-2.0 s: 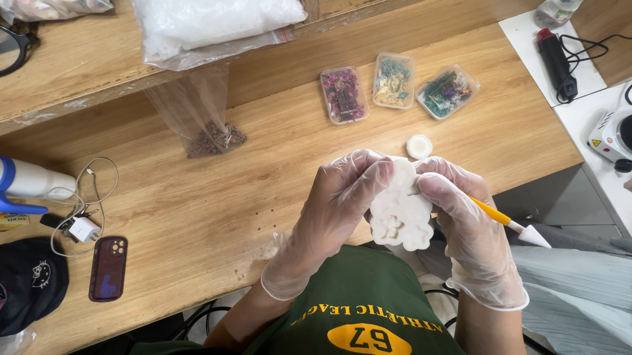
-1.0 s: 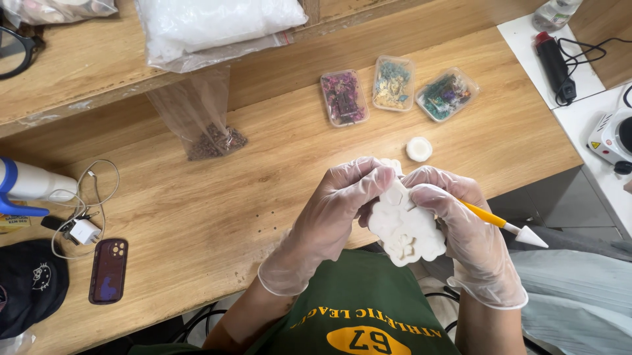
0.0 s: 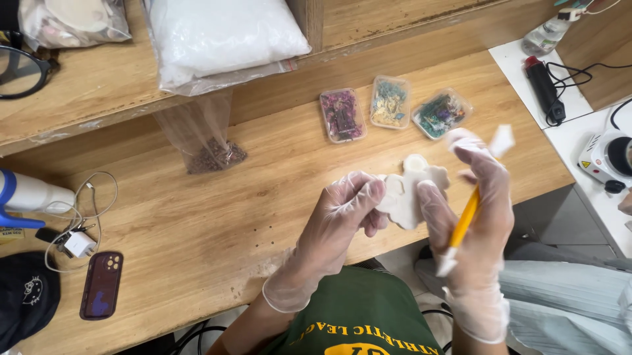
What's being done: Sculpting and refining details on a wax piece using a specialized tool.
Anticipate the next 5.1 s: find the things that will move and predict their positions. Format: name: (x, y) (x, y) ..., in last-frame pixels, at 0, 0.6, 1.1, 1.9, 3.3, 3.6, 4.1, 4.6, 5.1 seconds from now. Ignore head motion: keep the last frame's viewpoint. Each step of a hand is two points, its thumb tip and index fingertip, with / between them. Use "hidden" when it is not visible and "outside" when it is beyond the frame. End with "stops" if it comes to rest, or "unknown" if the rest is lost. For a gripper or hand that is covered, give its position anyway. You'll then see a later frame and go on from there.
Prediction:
white silicone flower mold: (410, 191) (408, 170) (387, 159) (376, 160) (362, 175) (371, 182) (367, 173) (383, 161) (388, 160)
yellow sculpting tool with white tips: (470, 209) (441, 226) (486, 245) (433, 238) (437, 232) (448, 225) (458, 226) (466, 231) (456, 215)
left hand: (377, 185)/(387, 198) (370, 182)/(387, 192) (378, 186)/(386, 195) (383, 200)/(387, 199) (383, 195)/(387, 180) (394, 196)/(396, 174) (390, 195)/(393, 173) (377, 183)/(392, 188) (394, 191)/(374, 186)
right hand: (427, 182)/(466, 151) (390, 201)/(425, 184) (442, 203)/(464, 205) (394, 206)/(411, 184) (397, 195)/(416, 177) (403, 190)/(418, 176) (418, 194)/(410, 185) (425, 189)/(412, 183) (426, 173)/(410, 172)

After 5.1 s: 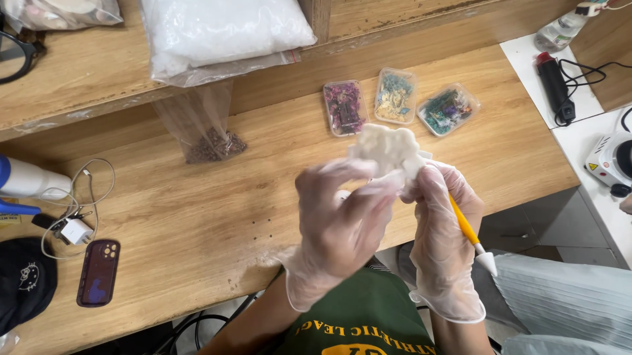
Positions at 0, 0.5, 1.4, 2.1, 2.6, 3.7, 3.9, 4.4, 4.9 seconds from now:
white silicone flower mold: (391, 156) (412, 163) (390, 150) (419, 153) (436, 164) (411, 203) (408, 214) (397, 221) (411, 232)
yellow sculpting tool with white tips: (458, 215) (465, 223) (450, 216) (481, 218) (499, 233) (478, 215) (482, 222) (473, 223) (474, 218)
left hand: (396, 189)/(375, 183) (408, 190)/(412, 161) (397, 185)/(395, 162) (398, 133)/(396, 115) (373, 34)/outside (411, 168)/(412, 186) (403, 173)/(410, 192) (390, 179)/(410, 190) (404, 192)/(408, 216)
right hand: (430, 171)/(413, 169) (434, 181)/(414, 172) (422, 178)/(405, 169) (461, 175)/(448, 165) (479, 183)/(464, 176) (445, 182)/(424, 170) (446, 181)/(419, 170) (431, 183)/(405, 181) (430, 186)/(413, 185)

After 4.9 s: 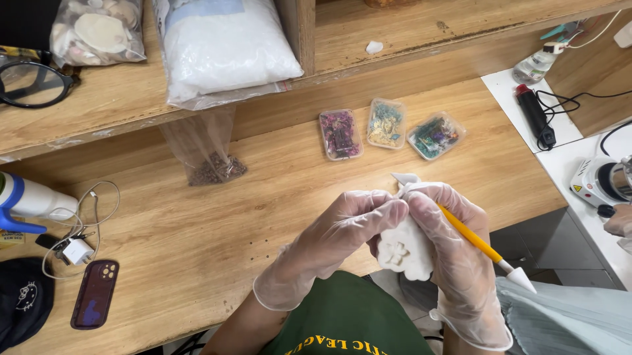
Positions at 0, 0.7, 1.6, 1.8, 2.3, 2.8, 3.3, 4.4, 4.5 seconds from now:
white silicone flower mold: (405, 243) (405, 194) (395, 190) (390, 188) (392, 188) (394, 194) (386, 190) (394, 197) (394, 197)
yellow sculpting tool with white tips: (462, 229) (440, 238) (426, 235) (422, 234) (430, 234) (452, 240) (429, 238) (437, 246) (436, 246)
left hand: (395, 204)/(402, 228) (380, 185)/(396, 198) (374, 188)/(396, 194) (370, 184)/(392, 189) (376, 189)/(392, 195) (382, 199)/(396, 199) (368, 184)/(391, 193) (387, 199)/(386, 203) (385, 196)/(385, 201)
right hand: (420, 199)/(406, 199) (394, 213)/(420, 188) (395, 219)/(407, 186) (393, 215)/(405, 191) (391, 212)/(408, 195) (412, 215)/(417, 194) (384, 220)/(400, 190) (395, 225)/(407, 207) (394, 226)/(406, 208)

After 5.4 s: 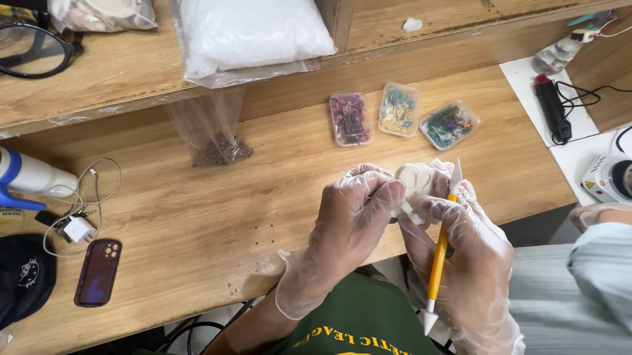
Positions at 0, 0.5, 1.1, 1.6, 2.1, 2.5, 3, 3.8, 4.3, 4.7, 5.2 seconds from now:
white silicone flower mold: (416, 187) (416, 187) (291, 211) (295, 217) stops
yellow sculpting tool with white tips: (441, 245) (465, 254) (501, 242) (470, 226) (451, 230) (479, 233) (476, 236) (489, 234) stops
larger white wax flower: hidden (419, 208) (459, 193) (421, 189) (415, 197) (411, 196) (410, 200) (418, 201) (415, 201) (413, 206) (417, 195)
left hand: (401, 184)/(397, 200) (401, 182)/(395, 192) (280, 198)/(283, 207) (357, 179)/(390, 197) (400, 192)/(408, 197) (400, 195)/(403, 192) (399, 193)/(401, 188) (398, 203)/(410, 190) (424, 221)/(426, 175) (425, 232)/(428, 183) (428, 227)/(422, 175)
right hand: (403, 220)/(424, 204) (424, 223)/(435, 209) (460, 199)/(470, 197) (433, 188)/(447, 184) (412, 200)/(421, 176) (437, 197)/(414, 198) (428, 196)/(414, 203) (441, 195)/(422, 204) (437, 198)/(417, 205) (438, 200)/(419, 206) (441, 195)/(425, 196)

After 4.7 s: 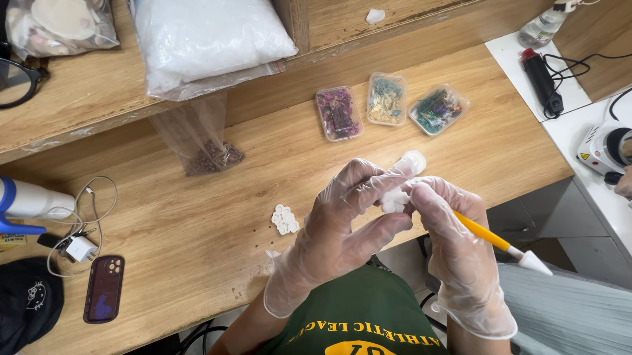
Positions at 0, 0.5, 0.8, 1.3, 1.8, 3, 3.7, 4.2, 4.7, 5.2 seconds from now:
yellow sculpting tool with white tips: (472, 227) (475, 223) (475, 217) (474, 214) (477, 218) (478, 222) (460, 230) (475, 213) (468, 47) (485, 30)
larger white wax flower: (395, 200) (399, 188) (397, 194) (398, 183) (401, 185) (402, 185) (402, 188) (416, 165) (429, 7) outside
left hand: (408, 226)/(404, 177) (412, 221)/(398, 169) (402, 219)/(399, 182) (402, 202)/(392, 169) (403, 204)/(402, 161) (393, 192)/(398, 165) (377, 189)/(393, 185) (380, 180)/(407, 167) (380, 142)/(390, 125) (390, 95)/(396, 69)
right hand: (421, 192)/(403, 199) (424, 186)/(409, 188) (424, 185)/(411, 199) (419, 183)/(404, 185) (417, 186)/(406, 190) (420, 193)/(412, 188) (398, 211)/(409, 176) (409, 184)/(426, 155) (416, 25)/outside (444, 15)/outside

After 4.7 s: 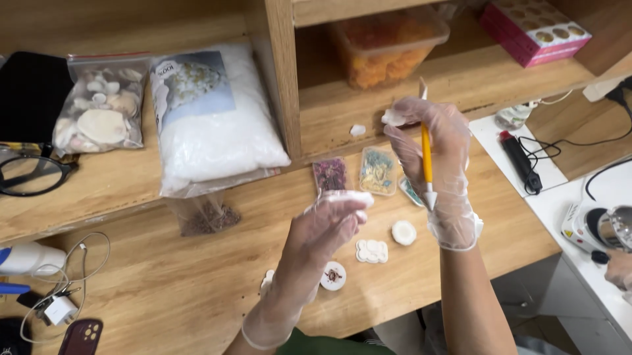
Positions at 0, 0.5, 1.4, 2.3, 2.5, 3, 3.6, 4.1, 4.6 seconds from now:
white silicone flower mold: (268, 282) (268, 282) (268, 282) (268, 282) (268, 282) (268, 282) (268, 282) (268, 282) (284, 271)
yellow sculpting tool with white tips: (427, 148) (437, 138) (435, 143) (476, 154) (506, 176) (525, 241) (529, 293) (518, 307) (524, 332)
left hand: (357, 222)/(366, 207) (364, 184)/(368, 164) (378, 126)/(374, 102) (391, 137)/(389, 113) (385, 120)/(383, 95) (312, 213)/(321, 202) outside outside (291, 281)/(273, 258)
right hand: (385, 129)/(400, 110) (406, 124)/(410, 89) (406, 122)/(405, 102) (449, 126)/(452, 107) (479, 146)/(481, 127) (501, 207)/(499, 191) (510, 251)/(492, 237) (498, 266)/(481, 249) (505, 293)/(486, 277)

